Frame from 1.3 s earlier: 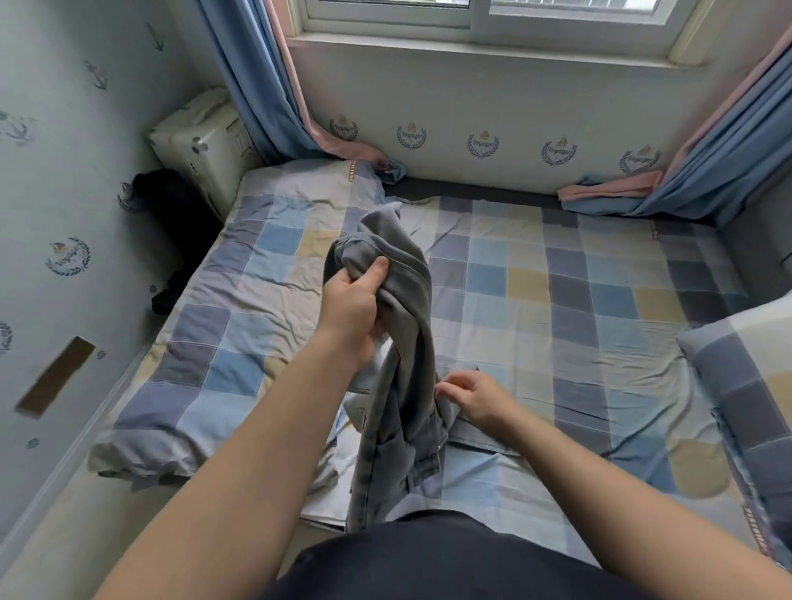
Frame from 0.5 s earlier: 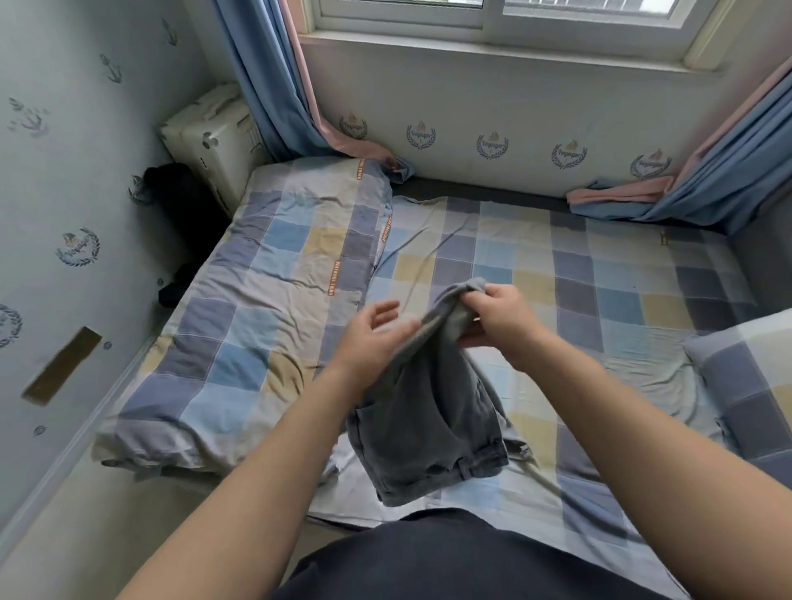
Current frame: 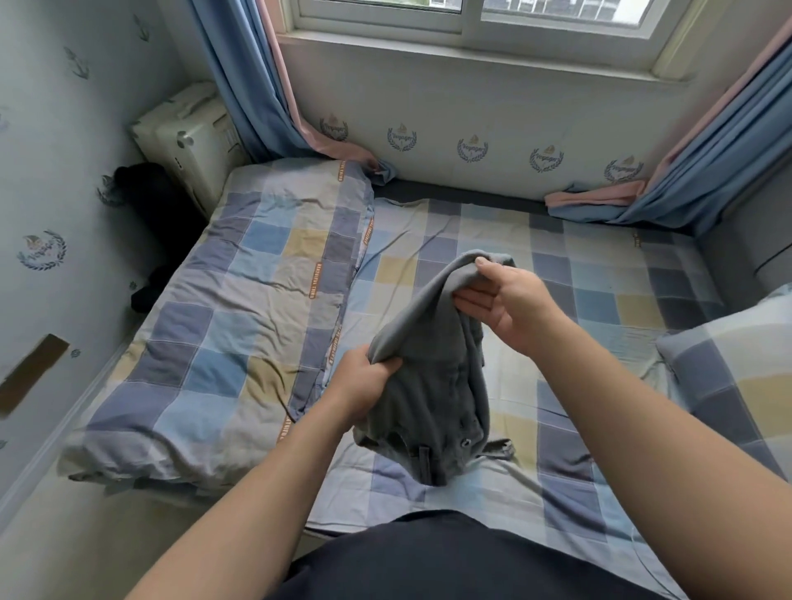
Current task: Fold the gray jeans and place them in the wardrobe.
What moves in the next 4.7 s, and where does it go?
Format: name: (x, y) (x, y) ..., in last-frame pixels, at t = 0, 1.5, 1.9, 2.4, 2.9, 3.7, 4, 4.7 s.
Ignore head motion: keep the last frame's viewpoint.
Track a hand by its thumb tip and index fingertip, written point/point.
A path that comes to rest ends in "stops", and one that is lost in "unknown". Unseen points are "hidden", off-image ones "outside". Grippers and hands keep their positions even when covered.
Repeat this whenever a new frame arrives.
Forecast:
gray jeans: (431, 377) (444, 329) (438, 383) (396, 408) (436, 348) (491, 58) outside outside
left hand: (397, 361)/(398, 360) (413, 380)/(416, 362) (408, 297)/(414, 308) (411, 295)/(426, 298) (340, 274)/(356, 248) outside outside outside
right hand: (475, 264)/(464, 267) (510, 232)/(496, 222) (520, 344)/(529, 331) (426, 323)/(419, 311) (507, 196)/(488, 194) outside outside outside

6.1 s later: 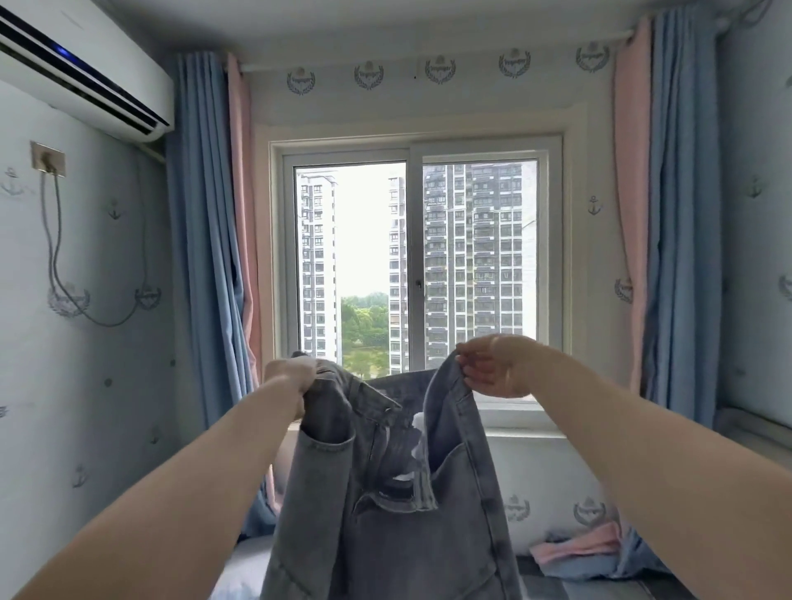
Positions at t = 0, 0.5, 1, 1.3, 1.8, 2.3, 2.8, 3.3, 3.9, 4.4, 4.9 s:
gray jeans: (390, 495) (402, 480) (419, 485) (404, 481) (365, 436) (318, 560) hidden hidden outside outside outside
left hand: (313, 366)/(311, 372) (394, 363)/(399, 342) (380, 371)/(384, 348) (361, 356)/(370, 331) (291, 298)/(294, 283) (156, 178)/(182, 150) unknown
right hand: (454, 354)/(457, 361) (404, 331)/(397, 334) (456, 345)/(481, 343) (451, 379)/(429, 398) (422, 279)/(424, 295) (477, 106)/(477, 156) unknown

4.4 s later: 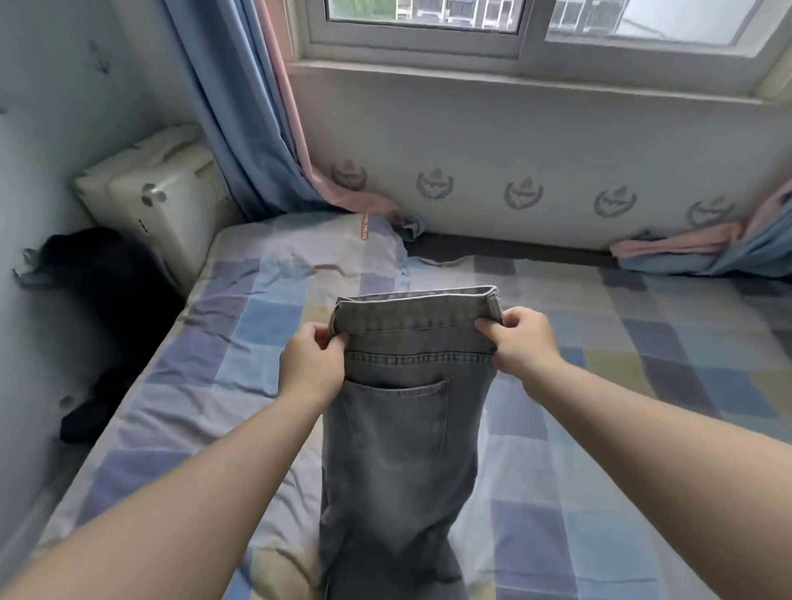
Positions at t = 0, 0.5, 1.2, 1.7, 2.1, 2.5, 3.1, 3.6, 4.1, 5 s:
gray jeans: (402, 452) (391, 503) (391, 503) (391, 503) (391, 503) outside outside outside hidden hidden
left hand: (341, 331)/(338, 337) (379, 420)/(365, 404) outside outside outside outside outside outside unknown
right hand: (475, 318)/(486, 333) (420, 410)/(429, 385) outside outside outside outside outside outside unknown

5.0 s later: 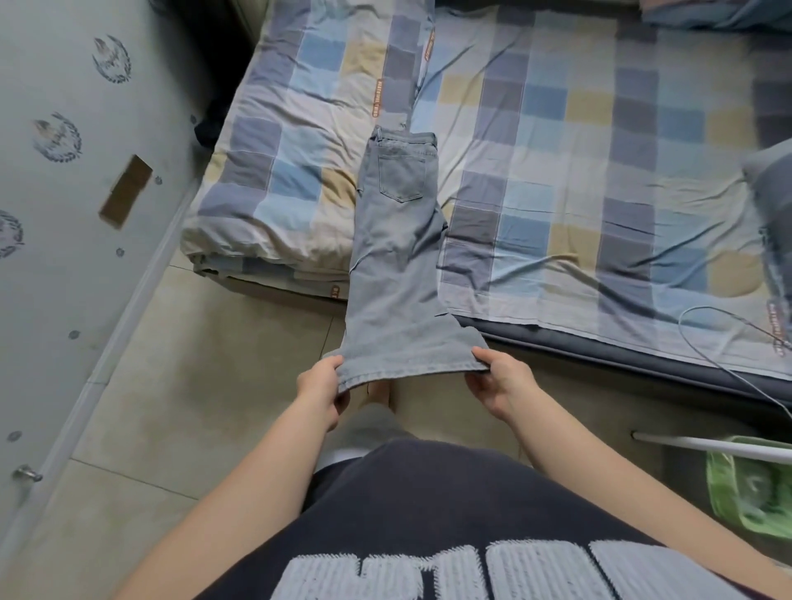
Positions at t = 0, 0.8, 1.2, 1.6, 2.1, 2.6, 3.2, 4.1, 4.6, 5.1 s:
gray jeans: (398, 266) (374, 135) (390, 150) (396, 171) (396, 171) (395, 179) (389, 208) (406, 204) (408, 215) (406, 218)
left hand: (343, 362)/(346, 363) (341, 119)/(343, 119) (367, 104)/(370, 106) (377, 136)/(384, 146) (387, 211)/(367, 196) (374, 231)/(364, 235) (361, 262)/(352, 276) (390, 168)/(386, 173) (392, 216)/(377, 186) (393, 214)/(368, 211)
right hand: (467, 354)/(469, 351) (442, 112)/(442, 113) (445, 105)/(444, 104) (432, 156)/(431, 157) (424, 225)/(442, 228) (421, 246)/(427, 254) (426, 266)/(432, 282) (443, 188)/(455, 189) (436, 228)/(460, 221) (432, 230)/(429, 241)

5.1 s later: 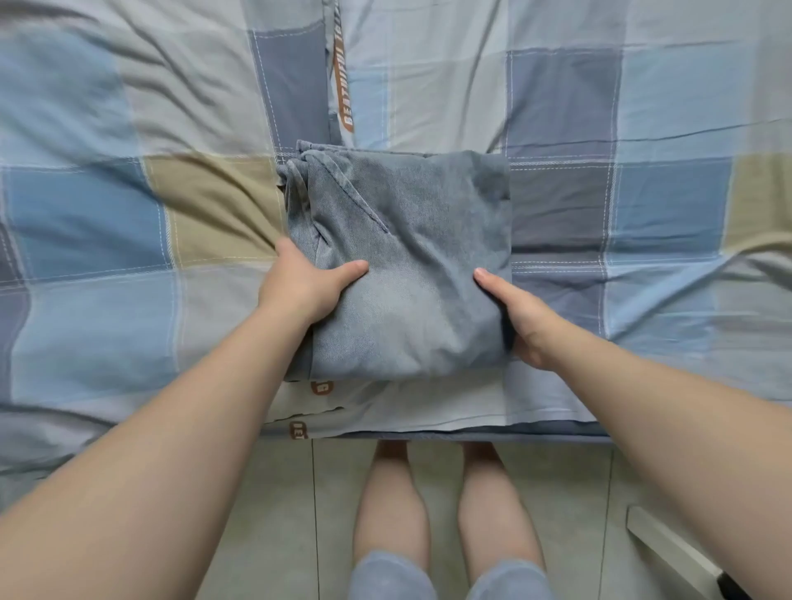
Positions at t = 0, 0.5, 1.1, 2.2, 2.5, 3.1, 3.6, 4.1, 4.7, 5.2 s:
gray jeans: (402, 266) (453, 344) outside hidden hidden hidden hidden outside outside outside
left hand: (367, 261)/(303, 245) (400, 326)/(398, 353) unknown
right hand: (469, 275)/(461, 285) (535, 318)/(511, 344) unknown

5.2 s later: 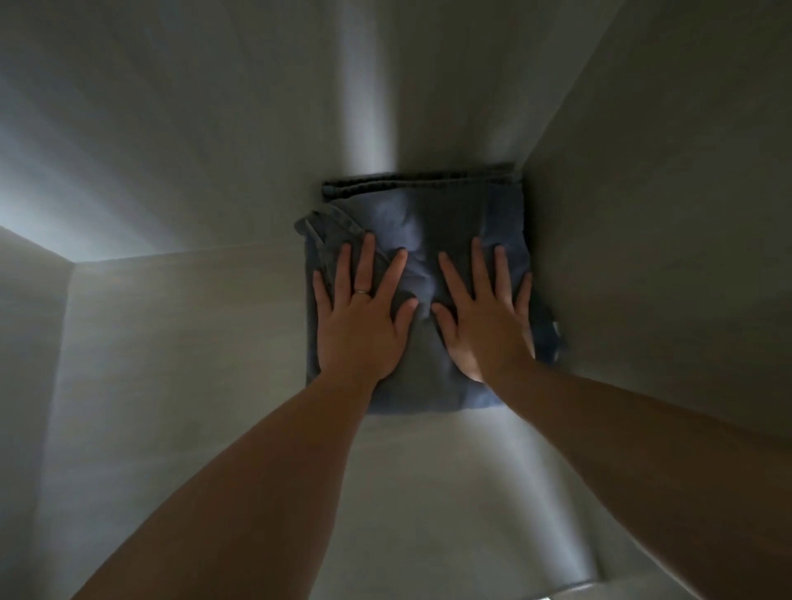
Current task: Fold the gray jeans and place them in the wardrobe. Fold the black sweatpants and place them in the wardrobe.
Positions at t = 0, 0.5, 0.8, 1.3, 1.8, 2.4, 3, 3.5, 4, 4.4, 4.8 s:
left hand: (408, 299)/(396, 251) (410, 365)/(392, 306) (420, 561)/(384, 486) outside unknown
right hand: (436, 304)/(449, 255) (449, 359)/(452, 293) (461, 534)/(462, 449) outside unknown

